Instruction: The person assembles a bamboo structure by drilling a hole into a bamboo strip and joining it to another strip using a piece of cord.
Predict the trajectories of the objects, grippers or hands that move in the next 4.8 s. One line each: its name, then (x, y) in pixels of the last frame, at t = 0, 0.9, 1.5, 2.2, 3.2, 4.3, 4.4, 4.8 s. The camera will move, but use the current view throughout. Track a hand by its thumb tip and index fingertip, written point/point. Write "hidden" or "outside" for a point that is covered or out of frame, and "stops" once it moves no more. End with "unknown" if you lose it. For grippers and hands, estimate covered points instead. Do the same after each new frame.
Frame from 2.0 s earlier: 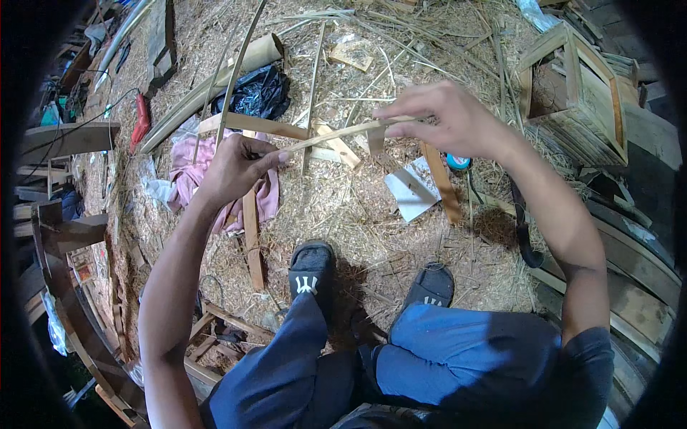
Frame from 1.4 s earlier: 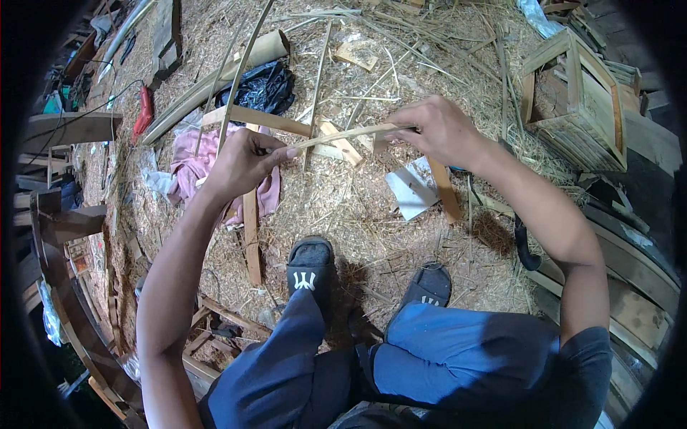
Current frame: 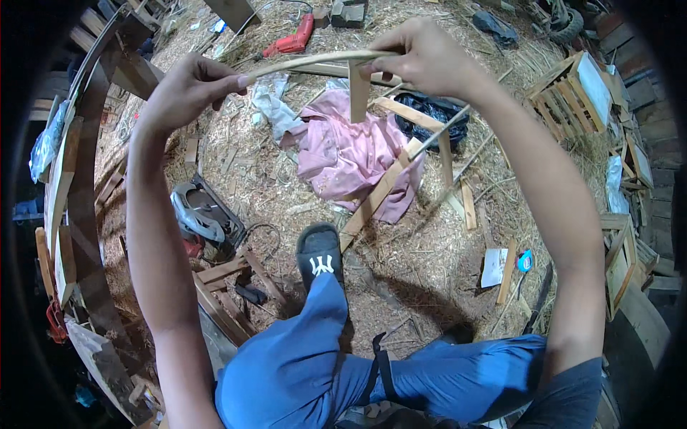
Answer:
thin bamboo strip with attached wooden block: (301, 61) (254, 88) (251, 87) (267, 84) stops
left hand: (246, 82)/(241, 91) (229, 102)/(226, 108) (235, 95)/(232, 108) (262, 86)/(254, 103) (261, 82)/(251, 105) stops
right hand: (374, 67)/(366, 61) (291, 73)/(287, 72) (292, 72)/(286, 71) (290, 74)/(283, 73) (290, 66)/(292, 46) (296, 80)/(290, 79) stops

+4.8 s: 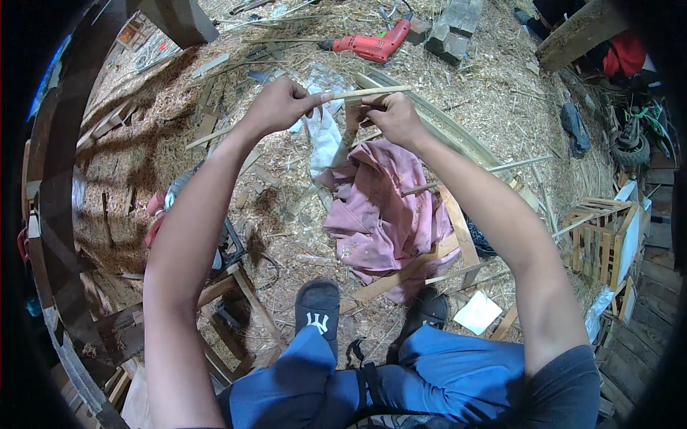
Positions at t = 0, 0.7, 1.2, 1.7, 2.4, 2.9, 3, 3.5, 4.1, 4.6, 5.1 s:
thin bamboo strip with attached wooden block: (337, 95) (339, 94) (340, 95) (337, 97) (334, 109) (341, 104) (339, 104) (338, 95) stops
red corded electric drill: (374, 46) (374, 46) (374, 46) (374, 46) (370, 50) (368, 50) (372, 44) (421, 27) (388, 34) (378, 41) (376, 42)
left hand: (331, 96)/(304, 112) (330, 95)/(306, 111) (333, 96)/(306, 111) (325, 99)/(301, 113) (318, 109)/(299, 121) (323, 105)/(303, 118) (324, 104)/(303, 118) (328, 96)/(301, 111) stops
right hand: (365, 110)/(357, 103) (368, 107)/(358, 100) (369, 113)/(357, 103) (408, 72)/(405, 66) (396, 43)/(378, 32) (400, 56)/(386, 38) (402, 50)/(391, 35) (458, 28)/(463, 30) (431, 1)/(461, 22) (414, 7)/(450, 23) (411, 6)/(451, 21)

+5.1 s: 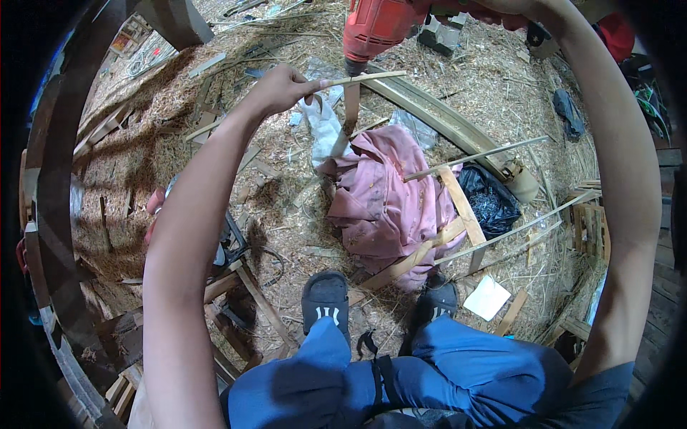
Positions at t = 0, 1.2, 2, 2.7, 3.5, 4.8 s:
red corded electric drill: (378, 24) (375, 20) (364, 7) (366, 10) (355, 11) (353, 14)
right hand: outside/(445, 6) outside (407, 4)/outside outside outside outside

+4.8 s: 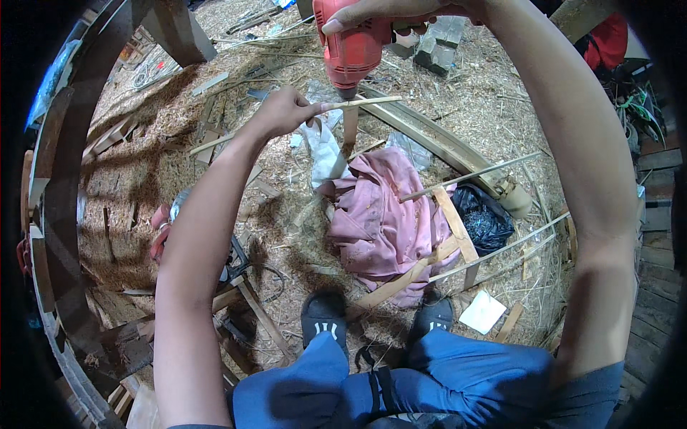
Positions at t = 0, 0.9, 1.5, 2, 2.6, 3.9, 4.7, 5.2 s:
right hand: (328, 33)/(368, 21) (336, 31)/(371, 29) (341, 28)/(376, 24) (346, 29)/(378, 29) (341, 31)/(381, 26) (339, 36)/(365, 24) (358, 35)/(364, 22) (358, 34)/(368, 19)

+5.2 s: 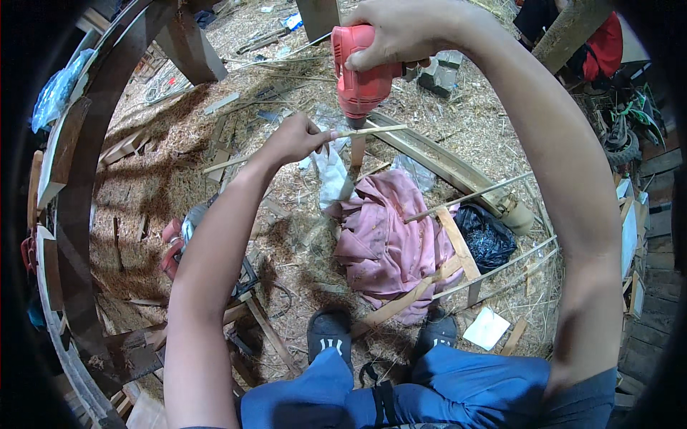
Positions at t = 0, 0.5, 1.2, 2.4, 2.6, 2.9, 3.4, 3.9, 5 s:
thin bamboo strip with attached wooden block: (346, 134) (345, 132) (346, 134) (346, 133) (346, 132) (345, 132) (346, 130) (345, 131) (359, 127)
right hand: (360, 67)/(369, 50) (362, 73)/(369, 56) (365, 73)/(377, 58) (364, 77)/(377, 59) (368, 75)/(375, 54) (360, 75)/(374, 57) (363, 71)/(372, 52) (367, 71)/(375, 53) (371, 67)/(385, 48)

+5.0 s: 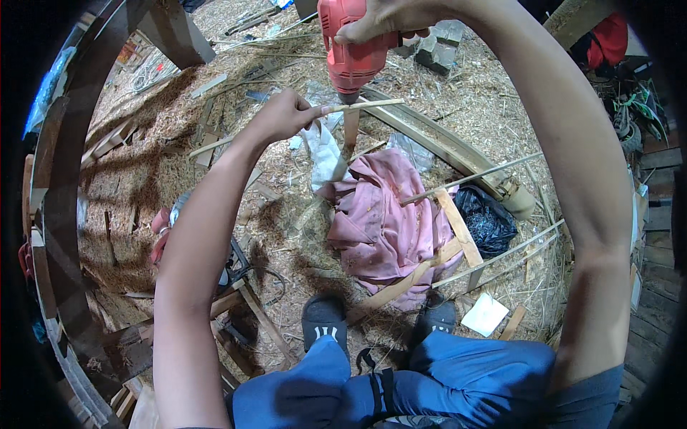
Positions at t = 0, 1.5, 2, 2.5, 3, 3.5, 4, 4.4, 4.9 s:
thin bamboo strip with attached wooden block: (338, 108) (323, 115) (327, 120) (329, 122) (323, 121) (325, 118) stops
red corded electric drill: (354, 55) (342, 67) (357, 42) (420, 44) (411, 60) (407, 48) (403, 49) (382, 56) (378, 59)
left hand: (326, 110)/(302, 124) (315, 116)/(290, 132) (315, 120)/(296, 134) (317, 123)/(295, 138) (310, 122)/(287, 139) (313, 119)/(289, 137) (316, 116)/(290, 131) stops
right hand: (346, 40)/(362, 21) (335, 59)/(348, 24) (352, 30)/(360, 1) (428, 32)/(433, 27) (420, 46)/(427, 49) (420, 36)/(423, 33) (415, 30)/(427, 22) (387, 45)/(406, 30) (375, 51)/(391, 28)

